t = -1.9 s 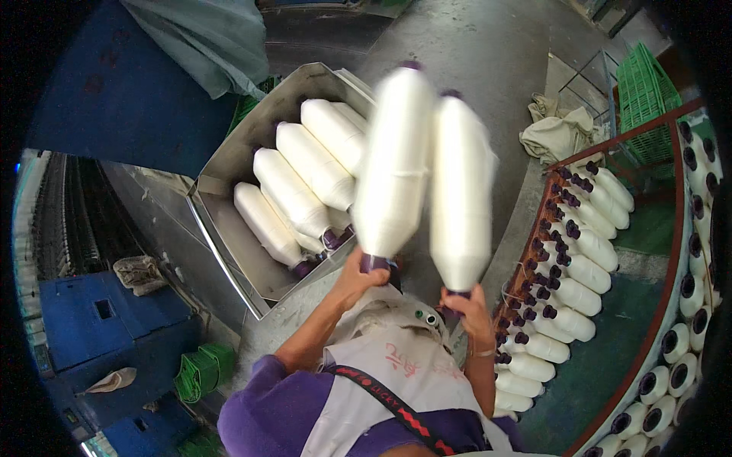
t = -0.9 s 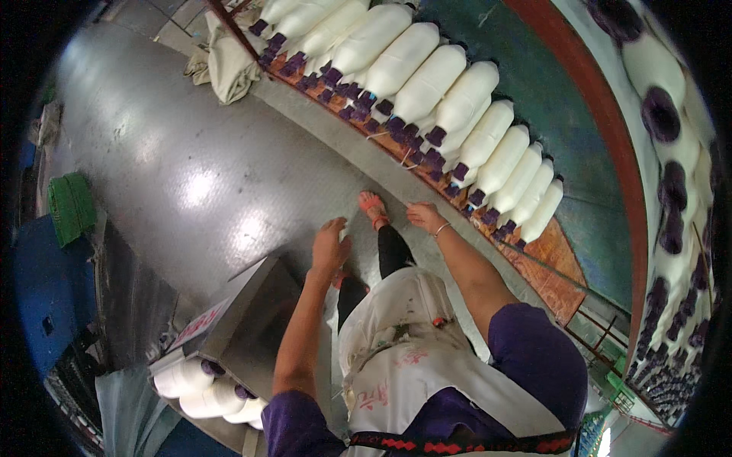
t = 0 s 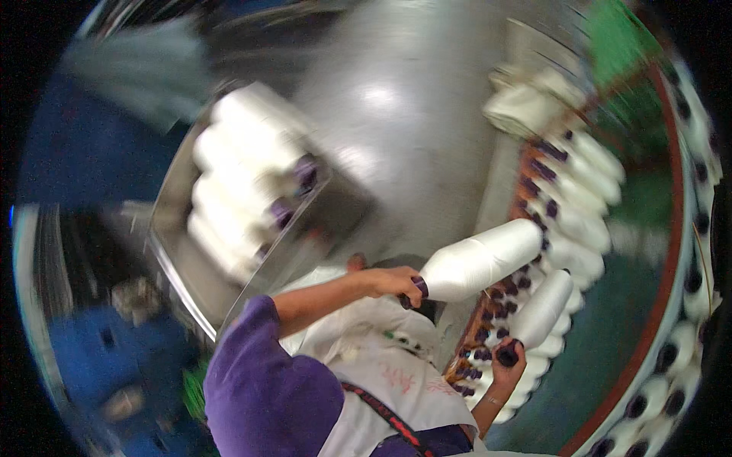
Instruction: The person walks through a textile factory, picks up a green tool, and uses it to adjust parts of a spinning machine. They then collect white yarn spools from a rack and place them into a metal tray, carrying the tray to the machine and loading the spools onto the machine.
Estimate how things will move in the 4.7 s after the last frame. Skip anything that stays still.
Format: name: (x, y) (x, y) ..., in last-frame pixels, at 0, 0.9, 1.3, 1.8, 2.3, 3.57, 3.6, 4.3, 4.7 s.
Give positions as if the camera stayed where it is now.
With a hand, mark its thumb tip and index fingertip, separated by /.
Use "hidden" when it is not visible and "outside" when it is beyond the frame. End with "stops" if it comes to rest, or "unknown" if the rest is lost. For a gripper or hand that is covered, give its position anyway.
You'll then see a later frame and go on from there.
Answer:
white yarn spool: (480, 260) (192, 211) (189, 221) (186, 232) (184, 241) stops
white yarn spool: (541, 310) (225, 175) stops
white yarn spool: hidden hidden (579, 220) (571, 230) (453, 184) (189, 230) (187, 229) (173, 228) (186, 224)
white yarn spool: hidden hidden (572, 255) (573, 256) (508, 200) (201, 183) (198, 185) (191, 205) (206, 187)
left hand: (417, 306)/(423, 297) (209, 239)/(195, 227) (453, 217)/(464, 206) (532, 241)/(532, 221) (412, 263)/(414, 259) (229, 259)/(213, 266) (226, 261)/(214, 264) (209, 263)/(197, 252) (368, 214)/(379, 202)
right hand: (518, 345)/(513, 340) (255, 288)/(253, 272) (480, 253)/(478, 254) (530, 255)/(530, 254) (482, 271)/(478, 263) (259, 247)/(263, 222) (256, 250)/(260, 225) (231, 274)/(232, 257) (435, 255)/(441, 254)

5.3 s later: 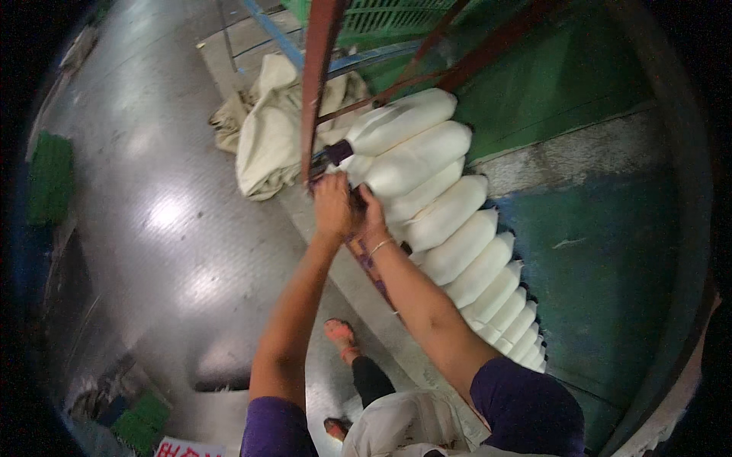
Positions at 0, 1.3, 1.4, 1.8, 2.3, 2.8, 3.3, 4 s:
white yarn spool: hidden hidden hidden hidden hidden (530, 320) (515, 306) hidden
right hand: (361, 186)/(351, 189) outside unknown

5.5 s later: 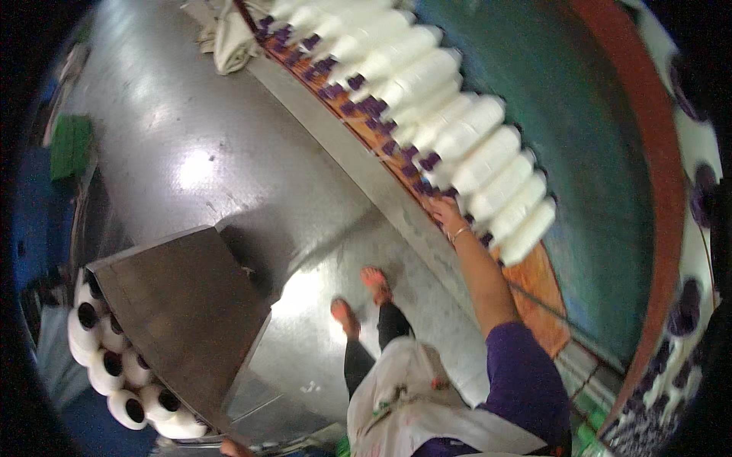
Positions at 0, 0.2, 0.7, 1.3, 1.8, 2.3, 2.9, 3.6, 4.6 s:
metal spool cart: (177, 326) (176, 334) (173, 328) (178, 301) (179, 295) (204, 311) (227, 346) (234, 353) (272, 347)
white yarn spool: (486, 160) (470, 130) (462, 179) (172, 428) (167, 440) (202, 455) (204, 452) (166, 400) (182, 432)
left hand: (225, 427)/(226, 430) (219, 435)/(226, 437) (229, 422)/(221, 422) (216, 408)/(210, 404) (228, 399)/(224, 398) (274, 405)/(268, 401) (298, 383)/(299, 385) (246, 316)/(256, 319) (168, 321)/(179, 322)
right hand: (432, 198)/(434, 199) (427, 154)/(428, 155) (491, 204)/(487, 211) outside/(249, 432) (193, 406)/(182, 389) (208, 398)/(174, 408) (189, 364)/(165, 383) (147, 340)/(146, 372) (158, 402)/(174, 425)

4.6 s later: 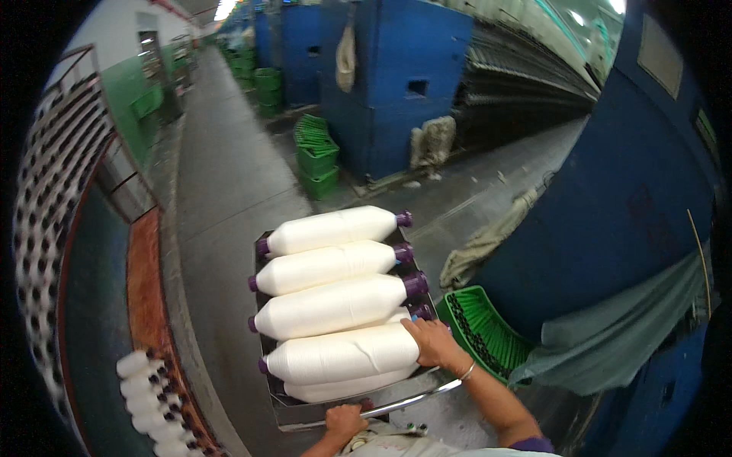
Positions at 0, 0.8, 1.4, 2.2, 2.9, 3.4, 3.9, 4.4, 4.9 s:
metal spool cart: (343, 326) (304, 234) (269, 173) (248, 140) (238, 120) (236, 109) (245, 95) (259, 94) (273, 84)
white yarn spool: (341, 354) (313, 231) (269, 166) (239, 128) (231, 113) (229, 102) (237, 92) (243, 86) (261, 79)
left hand: (361, 420)/(357, 413) (332, 312)/(326, 307) (283, 223)/(280, 221) (247, 169)/(245, 167) (234, 137)/(234, 135) (225, 126)/(224, 125) (225, 112)/(225, 111) (227, 107)/(229, 107) (245, 96)/(247, 96)
right hand: (418, 348)/(405, 321) (361, 224)/(344, 206) (308, 160)/(295, 149) (266, 122)/(261, 117) (252, 105)/(250, 100) (246, 97)/(247, 93) (246, 91)/(250, 86) (247, 90)/(253, 85) (260, 83)/(268, 77)

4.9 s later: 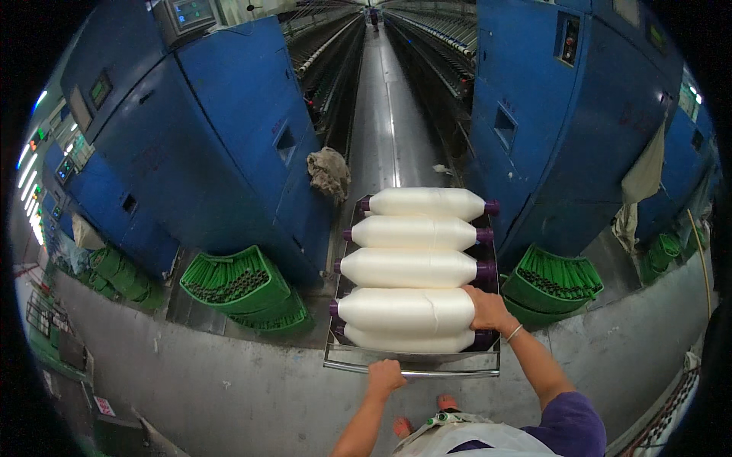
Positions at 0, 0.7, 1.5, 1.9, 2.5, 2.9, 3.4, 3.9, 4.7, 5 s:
metal spool cart: (414, 286) (411, 183) (386, 115) (379, 98) (378, 80) (382, 62) (382, 58) (381, 69) (381, 62) (379, 61)
white yarn spool: (406, 311) (403, 207) (382, 130) (376, 110) (374, 86) (388, 77) (451, 35) (470, 46) (468, 40) (468, 40)
left hand: (399, 377)/(393, 372) (413, 265)/(408, 263) (387, 162)/(383, 162) (378, 133)/(375, 134) (374, 109)/(372, 110) (386, 74)/(384, 77) (402, 77)/(400, 67) (377, 90)/(374, 90) (381, 84)/(378, 84) (381, 81)/(378, 82)
right hand: (468, 319)/(463, 289) (453, 201)/(445, 183) (417, 125)/(410, 113) (406, 104)/(401, 95) (396, 80)/(395, 76) (410, 78)/(412, 74) (448, 40)/(454, 37) (469, 47)/(473, 38) (400, 80)/(398, 76) (398, 75)/(395, 70)

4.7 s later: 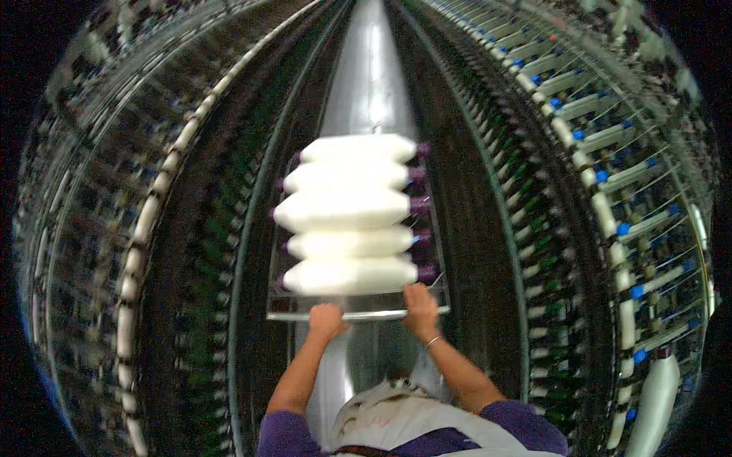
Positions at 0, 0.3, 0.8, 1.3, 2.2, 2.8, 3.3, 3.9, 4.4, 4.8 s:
metal spool cart: (357, 228) (358, 202) (360, 157) (361, 131) (369, 96) (366, 93) (359, 88) (361, 79) stops
left hand: (345, 324)/(337, 318) (351, 284)/(343, 281) (340, 222)/(333, 216) (338, 165)/(336, 162) (362, 116)/(360, 116) (271, 50)/(270, 49) (216, 62)/(212, 61) (217, 62)/(212, 64) (212, 72)/(209, 71) (211, 76)/(208, 77)
right hand: (410, 305)/(408, 286) (411, 268)/(405, 245) (393, 211)/(394, 186) (392, 160)/(388, 141) (400, 107)/(396, 91) (378, 101)/(370, 87) (367, 92)/(365, 82) (257, 57)/(249, 57) (250, 73)/(250, 74) (282, 60)/(279, 59)

